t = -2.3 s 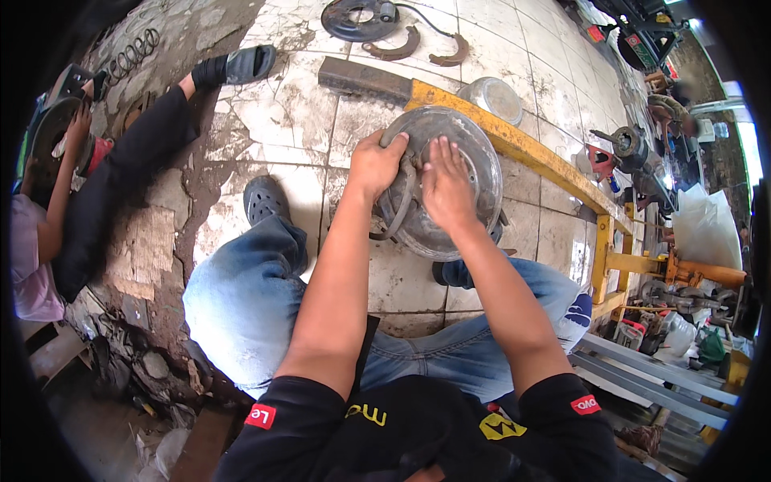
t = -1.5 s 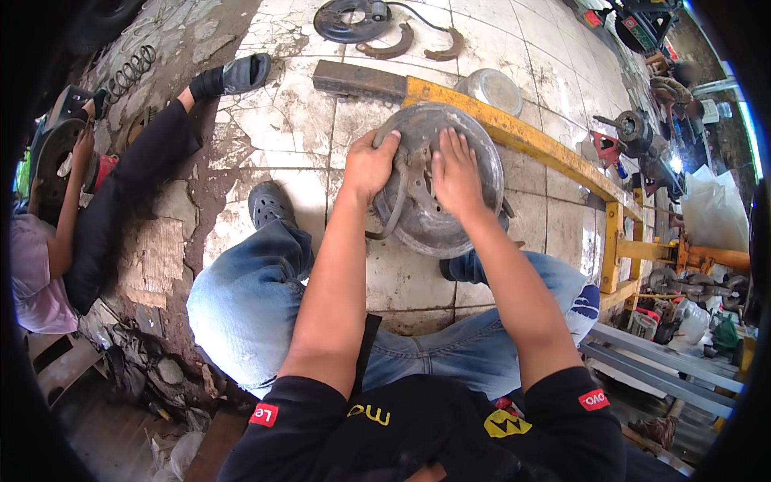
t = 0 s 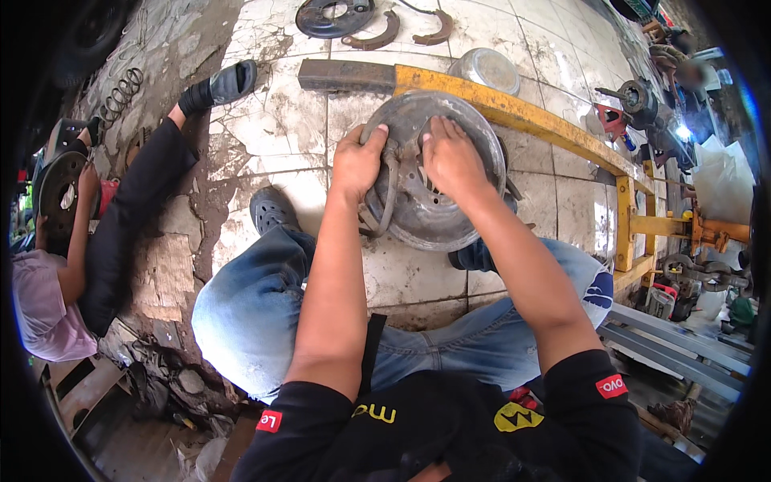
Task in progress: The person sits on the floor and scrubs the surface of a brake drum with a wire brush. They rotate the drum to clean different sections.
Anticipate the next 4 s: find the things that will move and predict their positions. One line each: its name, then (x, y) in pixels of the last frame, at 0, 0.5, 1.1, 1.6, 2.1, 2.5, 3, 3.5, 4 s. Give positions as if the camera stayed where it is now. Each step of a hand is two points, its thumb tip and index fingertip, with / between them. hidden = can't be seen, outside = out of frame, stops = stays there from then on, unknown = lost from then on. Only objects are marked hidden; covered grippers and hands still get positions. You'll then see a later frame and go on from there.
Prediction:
right hand: (430, 130)/(437, 120) (426, 131)/(435, 115) (416, 128)/(432, 109) (411, 124)/(424, 105) (415, 120)/(424, 101) (412, 132)/(421, 109) (414, 128)/(425, 109) (413, 126)/(426, 106) (433, 112)/(438, 104)

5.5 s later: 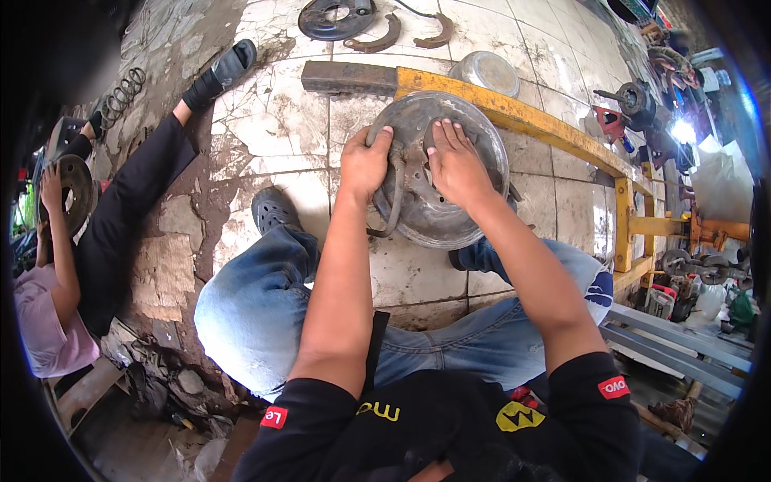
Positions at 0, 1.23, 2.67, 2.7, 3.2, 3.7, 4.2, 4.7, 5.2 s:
right hand: (435, 145)/(441, 122) (439, 133)/(442, 110) (437, 143)/(436, 118) (435, 148)/(435, 122) (434, 142)/(436, 116) (430, 142)/(439, 119) (447, 135)/(452, 116) (432, 146)/(438, 120) (433, 138)/(447, 117)

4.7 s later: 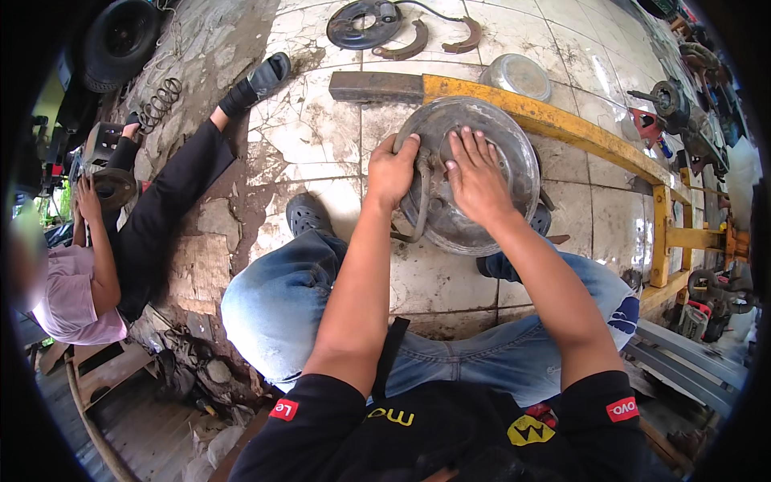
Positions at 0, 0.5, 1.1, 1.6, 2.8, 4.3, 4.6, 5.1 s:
dark piece of sandpaper: (454, 147) (463, 149) (472, 152) (454, 153) (477, 214) (463, 171) (460, 169) (450, 163)
left hand: (417, 135)/(414, 138) (419, 133)/(418, 136) (418, 133)/(414, 135) (401, 123)/(407, 135) stops
right hand: (455, 155)/(461, 127) (456, 146)/(472, 124) (470, 164)/(478, 134) (452, 167)/(455, 137) (472, 240)/(466, 206) (441, 204)/(442, 172) (440, 201)/(442, 168) (439, 186)/(445, 151)

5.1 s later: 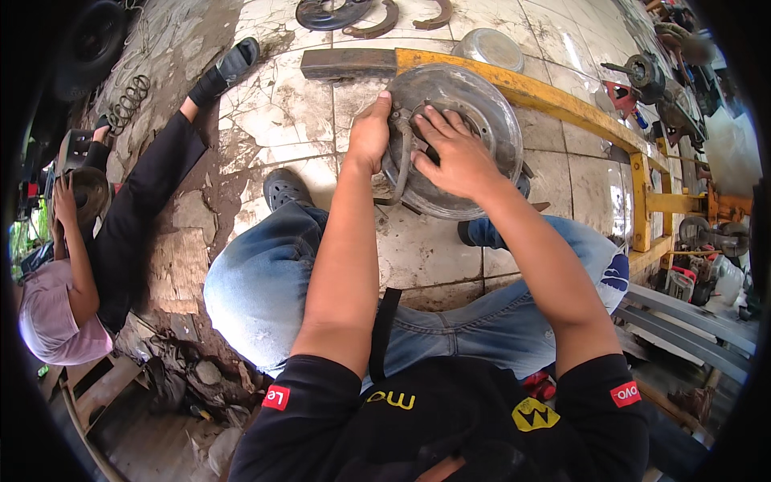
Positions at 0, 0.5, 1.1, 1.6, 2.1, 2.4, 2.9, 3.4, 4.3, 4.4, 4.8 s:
dark piece of sandpaper: (430, 130) (433, 132) (434, 136) (454, 111) (451, 113) (441, 99) (444, 99) (439, 116) (432, 114) (435, 112) (444, 104)
right hand: (420, 153)/(424, 119) (420, 148)/(431, 111) (424, 143)/(428, 126) (441, 121)/(444, 105) (444, 139)/(437, 109) (442, 145)/(428, 108) (437, 140)/(428, 109) (436, 156)/(424, 125) (434, 155)/(421, 127) (434, 155)/(418, 127) (437, 149)/(421, 117)

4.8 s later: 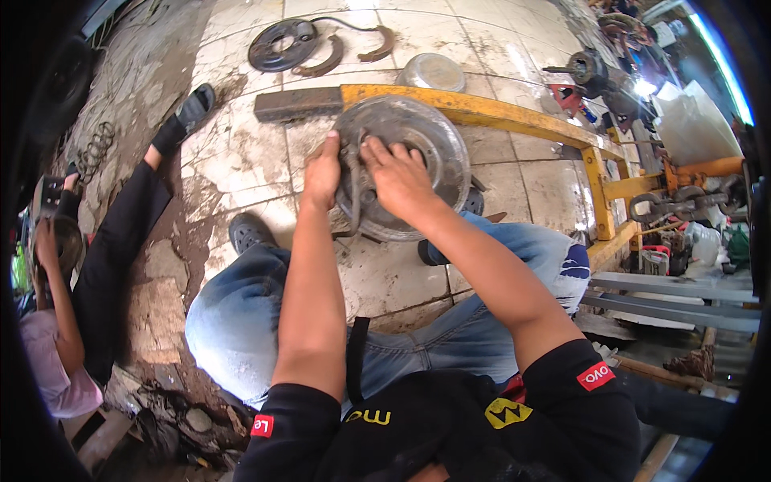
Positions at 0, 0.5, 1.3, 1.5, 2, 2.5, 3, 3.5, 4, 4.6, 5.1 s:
dark piece of sandpaper: (384, 135) (378, 147) (394, 151) (388, 145) (391, 153) (389, 147) (395, 157) (390, 147) (394, 155) (393, 144) (395, 154)

